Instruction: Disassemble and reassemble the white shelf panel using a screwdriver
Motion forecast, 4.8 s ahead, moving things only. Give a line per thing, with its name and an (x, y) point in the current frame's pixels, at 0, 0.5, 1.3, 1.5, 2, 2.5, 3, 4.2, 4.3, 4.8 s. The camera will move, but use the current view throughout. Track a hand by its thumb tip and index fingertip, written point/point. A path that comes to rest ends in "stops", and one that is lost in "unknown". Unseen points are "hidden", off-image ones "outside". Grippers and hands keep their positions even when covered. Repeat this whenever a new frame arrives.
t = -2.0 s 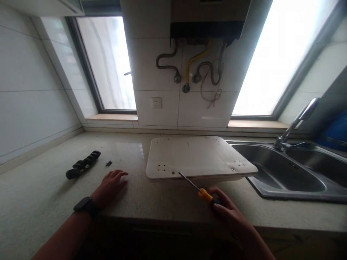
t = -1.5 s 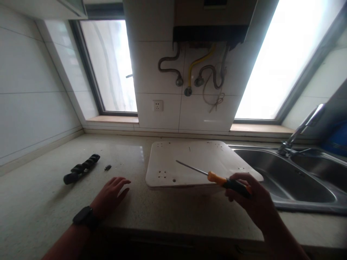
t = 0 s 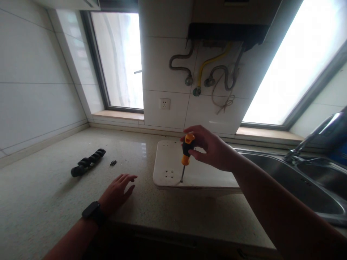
left hand: (133, 186)/(137, 179) (164, 176)/(167, 171) (189, 175)/(185, 175) (191, 174)/(182, 174) (188, 174)/(190, 172) (193, 176)/(182, 175) (190, 175)/(188, 168) (189, 172)/(188, 168) (188, 171)/(188, 169) (189, 172)/(191, 172)
right hand: (189, 153)/(185, 135) (184, 150)/(182, 134) (185, 147)/(186, 133) (182, 148)/(183, 136) (190, 152)/(186, 131) (186, 149)/(184, 132) (189, 151)/(187, 135) (189, 148)/(187, 128) (191, 148)/(188, 128) (191, 147)/(187, 131)

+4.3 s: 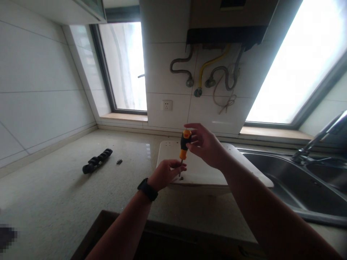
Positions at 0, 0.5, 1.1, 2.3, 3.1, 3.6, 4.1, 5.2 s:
left hand: (186, 168)/(188, 167) (187, 169)/(190, 169) (187, 171)/(189, 170) (189, 171)/(184, 172) (187, 171)/(188, 171) (191, 172)/(182, 172) (188, 171)/(189, 171) (187, 171)/(188, 170)
right hand: (187, 146)/(185, 128) (188, 146)/(184, 131) (187, 148)/(185, 132) (188, 153)/(179, 133) (187, 152)/(183, 133) (180, 148)/(180, 132) (190, 152)/(182, 131) (189, 152)/(182, 133)

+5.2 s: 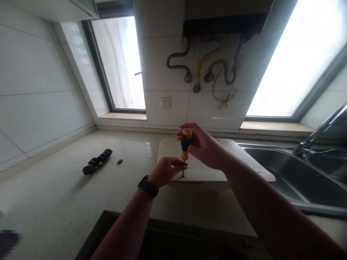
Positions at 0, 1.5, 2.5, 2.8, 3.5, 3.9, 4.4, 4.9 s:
orange and black screwdriver: (185, 154) (185, 154) (186, 153) (185, 153) (185, 155) (190, 152) (229, 186) (229, 212)
left hand: (188, 168)/(188, 167) (193, 167)/(185, 166) (188, 166)/(191, 162) (187, 165)/(191, 162) (182, 178)/(189, 171) (182, 177)/(189, 168) (183, 178)/(187, 171) (185, 177)/(184, 176)
right hand: (189, 149)/(181, 130) (178, 145)/(180, 130) (187, 146)/(182, 129) (185, 144)/(182, 128) (188, 151)/(180, 130) (195, 146)/(191, 126) (246, 174)/(245, 162) (241, 197)/(238, 187)

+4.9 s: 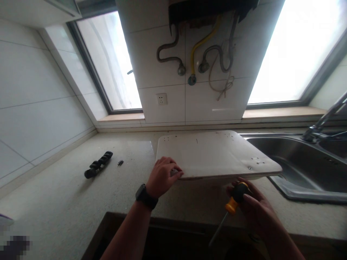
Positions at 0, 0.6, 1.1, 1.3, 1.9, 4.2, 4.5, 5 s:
orange and black screwdriver: (232, 207) (225, 210) (223, 212) (223, 211) (222, 211) (222, 213) (223, 215) (234, 220)
long dark screw: (181, 173) (171, 171) (112, 166) (109, 175) (107, 172) (103, 173) stops
left hand: (183, 174)/(182, 173) (168, 165)/(168, 168) (112, 164)/(112, 165) (111, 172)/(110, 171) (105, 175)/(108, 173) (133, 168)/(134, 168) (137, 171)/(135, 177) (140, 170)/(136, 173)
right hand: (244, 191)/(240, 180) (234, 194)/(230, 183) (233, 196)/(229, 184) (233, 196)/(230, 184) (230, 198)/(228, 184) (229, 197)/(226, 185) (231, 197)/(228, 185) (235, 200)/(230, 186)

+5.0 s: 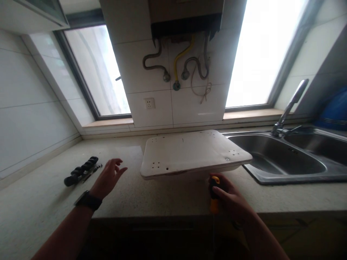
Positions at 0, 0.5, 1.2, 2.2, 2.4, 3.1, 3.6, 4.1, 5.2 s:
orange and black screwdriver: (214, 205) (217, 207) (217, 207) (242, 223) (261, 231) (214, 157) (175, 146) (161, 145) (174, 159)
white shelf panel: (191, 152) (191, 152) (190, 153) (185, 155) (182, 158) (178, 161) (176, 155) (178, 156) (176, 154)
left hand: (126, 168)/(122, 173) (135, 163)/(133, 160) (208, 180)/(214, 163) (186, 175)/(198, 169) (183, 179)/(192, 172) (156, 174)/(163, 169) (160, 172)/(160, 158) (160, 166)/(159, 153) (178, 178)/(179, 171)
right hand: (214, 187)/(211, 176) (216, 188)/(213, 176) (216, 187)/(213, 177) (238, 192)/(231, 182) (260, 194)/(252, 181) (228, 142)/(235, 132) (180, 132)/(185, 124) (155, 136)/(162, 126) (175, 151)/(179, 138)

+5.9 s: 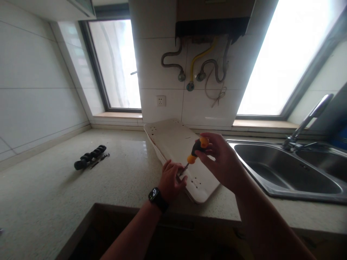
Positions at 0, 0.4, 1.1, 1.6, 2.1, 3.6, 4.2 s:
left hand: (185, 177)/(185, 170) (183, 175)/(186, 173) (186, 177)/(181, 167) (184, 178)/(179, 165) (183, 178)/(179, 166) (183, 178)/(180, 167) (183, 178)/(180, 170)
right hand: (196, 153)/(200, 138) (199, 153)/(200, 141) (201, 155)/(207, 141) (197, 150)/(202, 136) (193, 151)/(199, 135) (196, 153)/(203, 140) (196, 155)/(201, 141)

